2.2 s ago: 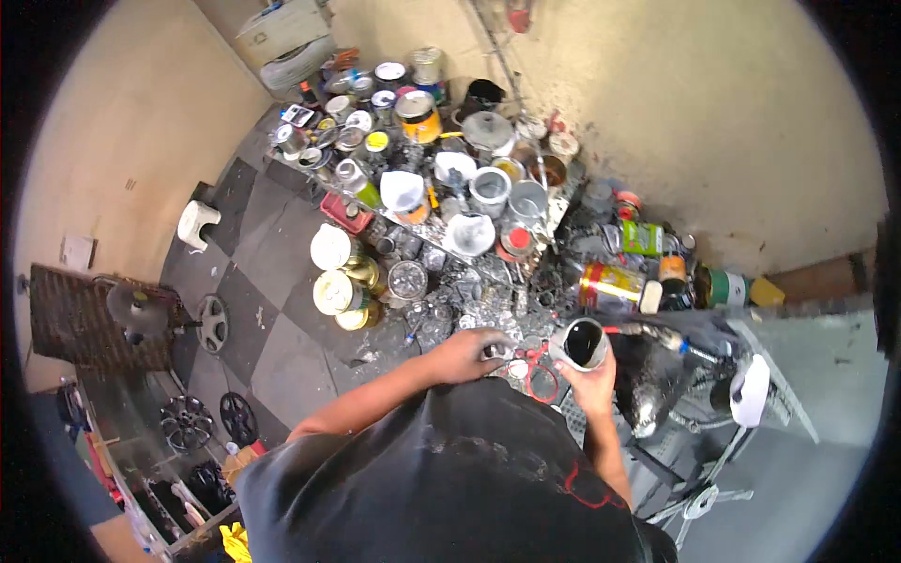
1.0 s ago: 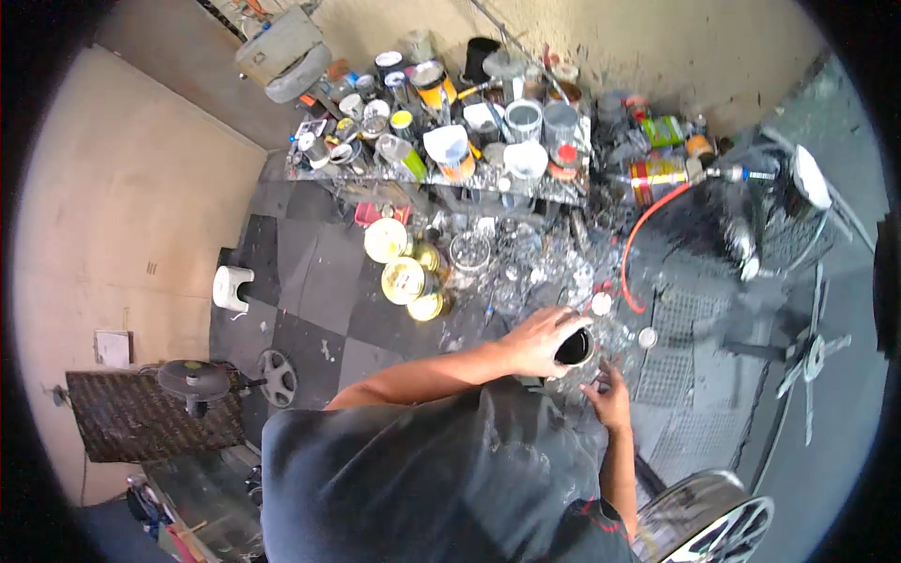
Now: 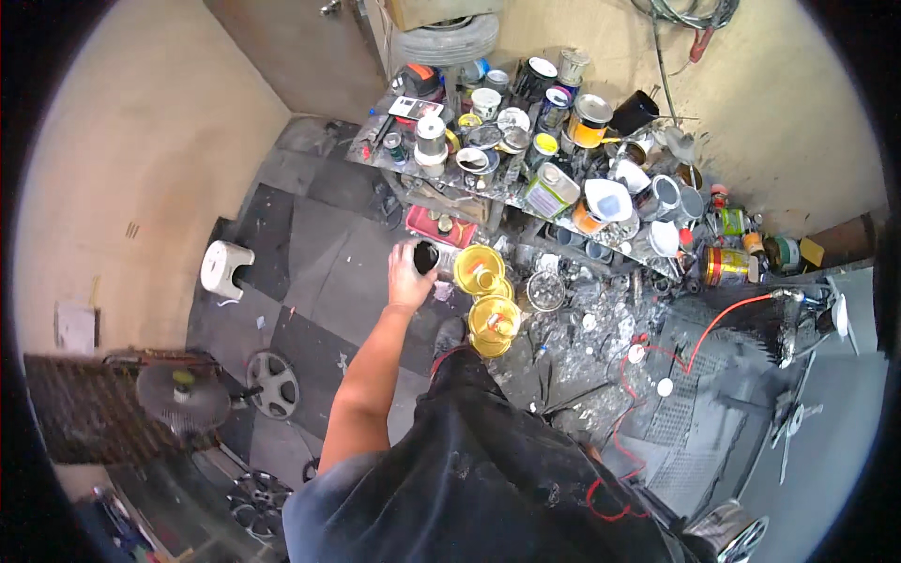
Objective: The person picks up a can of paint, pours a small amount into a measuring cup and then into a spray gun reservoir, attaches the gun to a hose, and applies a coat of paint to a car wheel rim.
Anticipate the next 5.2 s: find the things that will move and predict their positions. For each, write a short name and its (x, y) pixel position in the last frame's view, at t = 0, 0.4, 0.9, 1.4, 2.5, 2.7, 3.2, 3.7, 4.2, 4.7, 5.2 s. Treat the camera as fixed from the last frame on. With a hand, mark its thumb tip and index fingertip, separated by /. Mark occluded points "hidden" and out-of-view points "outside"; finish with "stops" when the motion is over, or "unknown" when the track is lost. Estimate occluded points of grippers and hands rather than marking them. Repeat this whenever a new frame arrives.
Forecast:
small mixing cup of black paint: (424, 258) (449, 186) (486, 92) (489, 94) (479, 95) (479, 95) (479, 95) hidden hidden hidden hidden
green paint can with white label and gold top: (494, 321) (494, 321) (494, 321) (494, 321) (494, 321) (494, 321) (486, 325) (527, 391) (711, 466) (815, 404) (863, 362)
left hand: (433, 270)/(419, 244) (453, 195)/(444, 167) (491, 103)/(482, 80) (497, 98)/(485, 79) (450, 297)/(441, 298) (482, 298)/(489, 301) (489, 329)/(489, 327) (527, 400)/(522, 396) (701, 480)/(706, 473) (835, 390)/(833, 390) (875, 323)/(871, 331)
right hand: (567, 448)/(571, 445) (534, 447)/(538, 446) (505, 497)/(507, 498) (474, 511)/(480, 506) (482, 486)/(484, 484) (473, 513)/(473, 512) (502, 552)/(503, 548) (568, 533)/(563, 532) (640, 496)/(629, 489) (799, 456)/(791, 456) (866, 399)/(860, 406)

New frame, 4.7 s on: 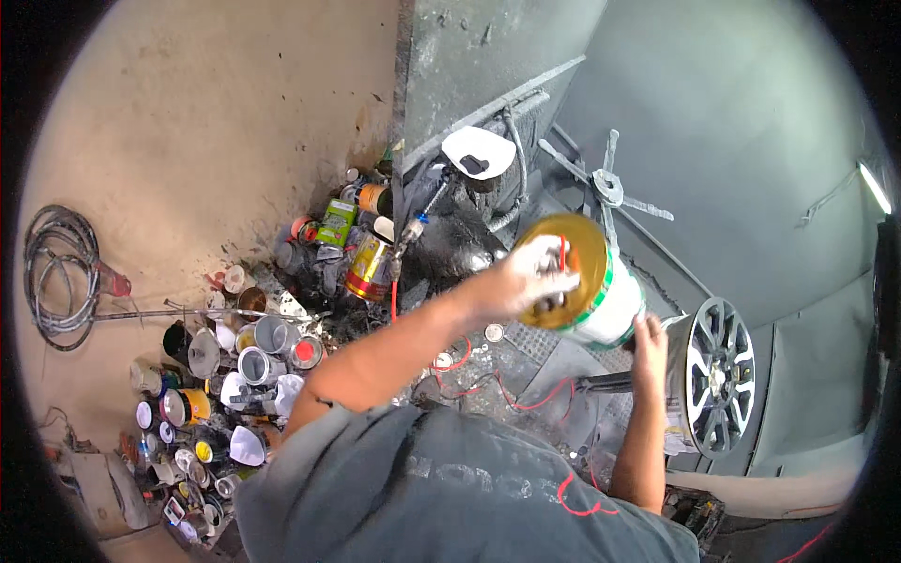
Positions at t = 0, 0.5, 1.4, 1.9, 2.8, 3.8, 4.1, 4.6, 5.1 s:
green paint can with white label and gold top: (580, 281) (581, 135) (578, 93) (575, 77) (582, 74) (587, 74) (589, 135) (525, 406) (425, 487)
left hand: (573, 282)/(575, 260) (532, 83)/(540, 97) (496, 66)/(518, 76) (482, 66)/(514, 66) (483, 70)/(492, 78) (468, 58)/(506, 52) (492, 77)/(527, 82) (527, 413)/(526, 404) (437, 494)/(430, 490)
right hand: (640, 316)/(631, 322) (654, 153)/(656, 164) (636, 74)/(661, 86) (629, 57)/(658, 70) (634, 40)/(665, 55) (656, 68)/(681, 78) (642, 215)/(666, 174) (542, 513)/(544, 508) (571, 510)/(569, 509)

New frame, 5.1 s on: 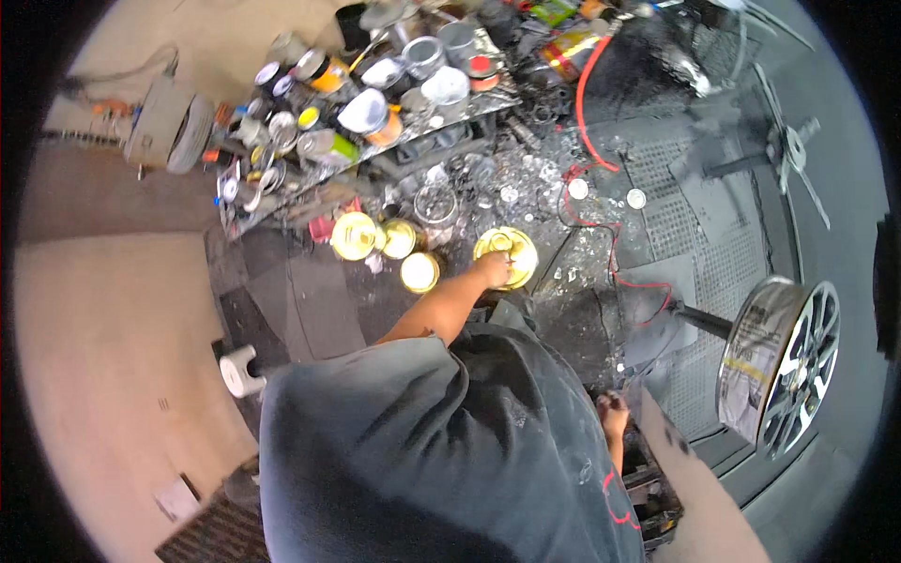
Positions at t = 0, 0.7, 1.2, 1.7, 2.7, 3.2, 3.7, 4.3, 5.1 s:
green paint can with white label and gold top: (504, 259) (410, 260) (399, 263) stops
spray gun with black cup: (700, 6) (700, 6) (700, 6) (700, 6) (700, 6) (691, 9) (746, 71) (736, 287) (645, 375)
white paper cone strainer: outside outside outside outside outside outside (781, 70) (774, 304) (694, 401)
red air hose: (580, 107) (580, 107) (580, 107) (580, 107) (580, 107) (571, 120) (613, 199) (657, 351) (597, 411)
left hand: (511, 274)/(505, 268) (421, 268)/(417, 266) (425, 282)/(420, 268) (460, 309)/(449, 307) (639, 55)/(626, 56) (646, 30)/(631, 31) (697, 103)/(683, 102) (638, 320)/(644, 318) (626, 339)/(625, 349)
right hand: (606, 395)/(604, 394) (544, 403)/(547, 406) (517, 428)/(520, 430) (548, 389)/(554, 390) (595, 336)/(589, 342) (628, 281)/(625, 286) (725, 141)/(729, 150) (703, 284)/(716, 274) (613, 364)/(628, 356)

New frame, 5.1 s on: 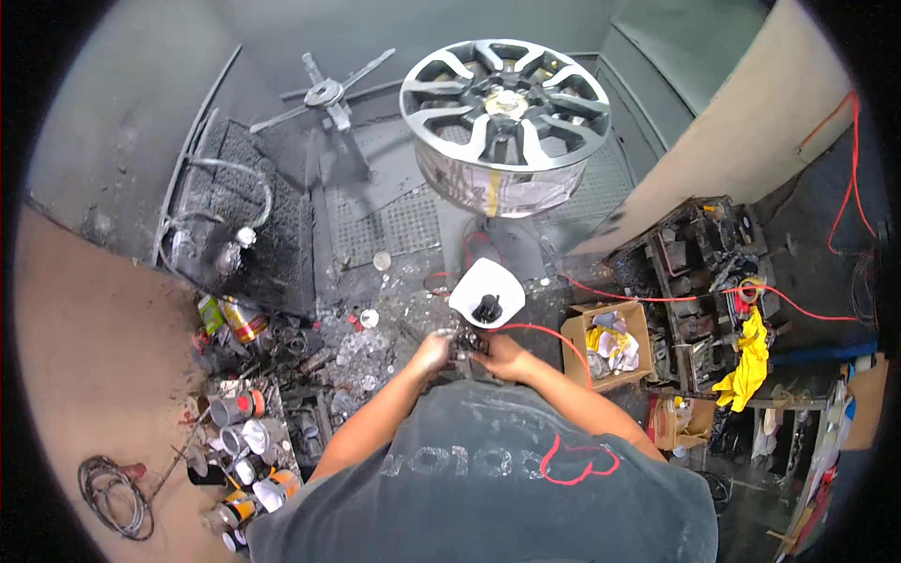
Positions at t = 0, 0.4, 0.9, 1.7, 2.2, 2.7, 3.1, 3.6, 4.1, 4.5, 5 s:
spray gun with black cup: (470, 339) (402, 327) (356, 319) (402, 354) (396, 355) (379, 380) (342, 405) (269, 335) (249, 236) (259, 245) (444, 272)
white paper cone strainer: (487, 294) (414, 280) (361, 264) (388, 308) (364, 326) (348, 348) (283, 455) (262, 516) stops
red air hose: (556, 335) (532, 282) (430, 269) (437, 235) (456, 239) (445, 255) (418, 330) (361, 358) (348, 355) (371, 356) (435, 288)
left hand: (454, 337)/(467, 336) (411, 334)/(422, 327) (382, 328)/(390, 325) (422, 363)/(423, 369) (370, 368)/(361, 357) (343, 398)/(334, 389) (291, 494)/(285, 491) (254, 515)/(239, 521) (396, 484)/(397, 463) (398, 471)/(406, 460) (420, 430)/(419, 419)
right hand: (471, 358)/(470, 336) (421, 344)/(422, 329) (382, 328)/(382, 321) (432, 352)/(417, 347) (432, 362)/(420, 358) (413, 378)/(403, 371) (379, 406)/(375, 402) (290, 360)/(299, 358) (239, 292)/(247, 282) (259, 301)/(267, 294) (458, 316)/(464, 299)

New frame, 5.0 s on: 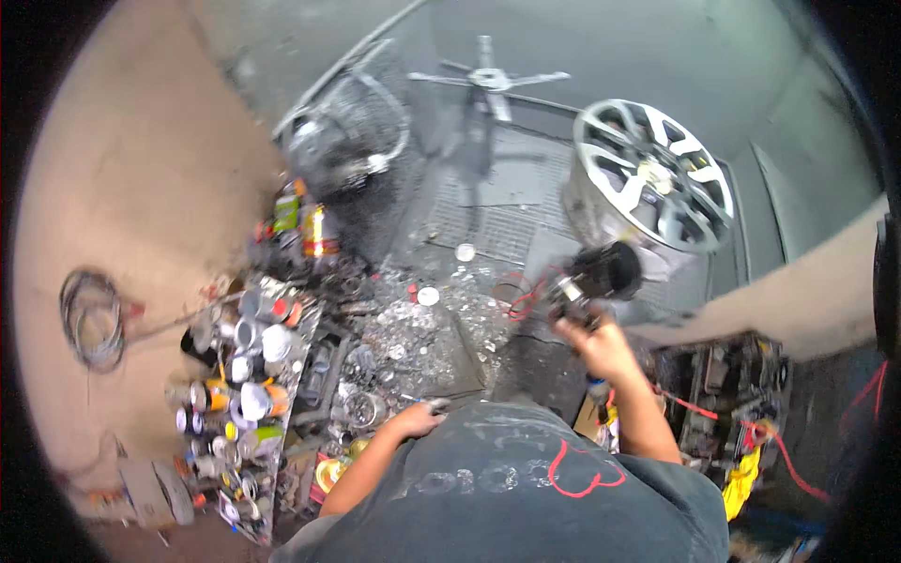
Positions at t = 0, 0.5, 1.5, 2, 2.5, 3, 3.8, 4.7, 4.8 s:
spray gun with black cup: (584, 286) (729, 308) (784, 260) (793, 293) (801, 322) (769, 359) (757, 367) (780, 361) (781, 354)
black and silver car wheel rim: (649, 186) (649, 186) (625, 206) (622, 207) (620, 201) stops
red air hose: (532, 298) (669, 323) (709, 239) (721, 263) (724, 288) (713, 323) (710, 310) (718, 326) (718, 322)
left hand: (446, 417)/(448, 407) (595, 279)/(602, 265) (584, 279)/(585, 277) (580, 273)/(581, 276) (565, 258)/(566, 259) (540, 220)/(541, 222) (545, 230)/(548, 236) (564, 244)/(574, 259) (552, 233)/(560, 241)
right hand: (563, 328)/(569, 318) (707, 330)/(705, 309) (771, 264)/(767, 270) (782, 294)/(778, 304) (787, 324)/(780, 331) (753, 362)/(749, 366) (741, 370)/(738, 366) (764, 362)/(760, 372) (767, 356)/(762, 364)

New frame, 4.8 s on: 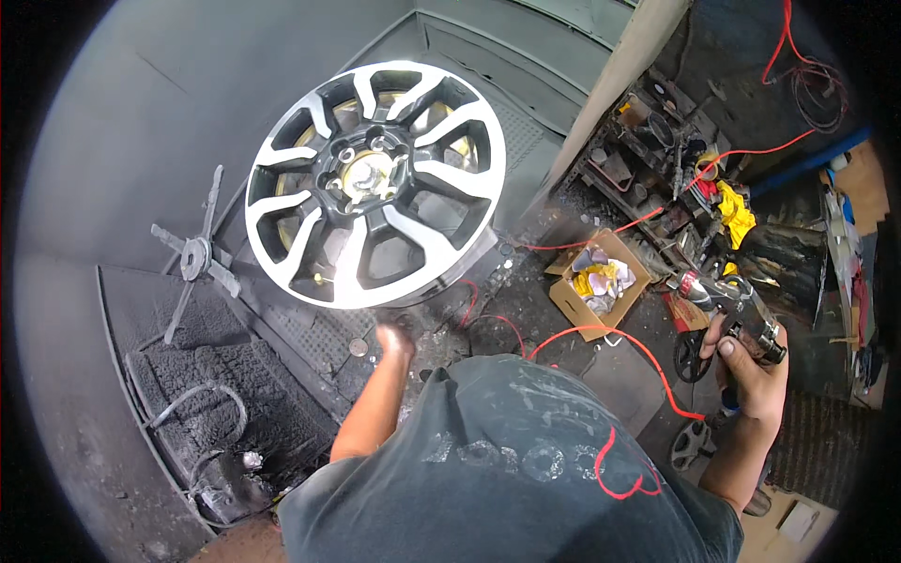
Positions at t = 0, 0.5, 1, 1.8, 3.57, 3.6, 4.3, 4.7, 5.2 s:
spray gun with black cup: (739, 296) (743, 294) (746, 287) (742, 297) (746, 314) (744, 322) (741, 326) (779, 303) (743, 361)
red air hose: (626, 335) (631, 332) (630, 331) (612, 337) (613, 328) (616, 329) (629, 338) (632, 343) (636, 366)
left hand: (380, 306)/(393, 299) (312, 287)/(320, 279) (338, 291)/(344, 284) (328, 285)/(330, 278) (401, 308)/(409, 305) (386, 308)/(395, 305) (447, 298)/(454, 293) (429, 301)/(429, 297) (432, 299)/(434, 294)
right hand: (723, 342)/(718, 322) (727, 341)/(724, 333) (731, 328)/(728, 318) (726, 347)/(726, 313) (737, 371)/(737, 316) (733, 389)/(731, 326) (736, 384)/(735, 335) (761, 351)/(764, 316) (729, 419)/(727, 361)

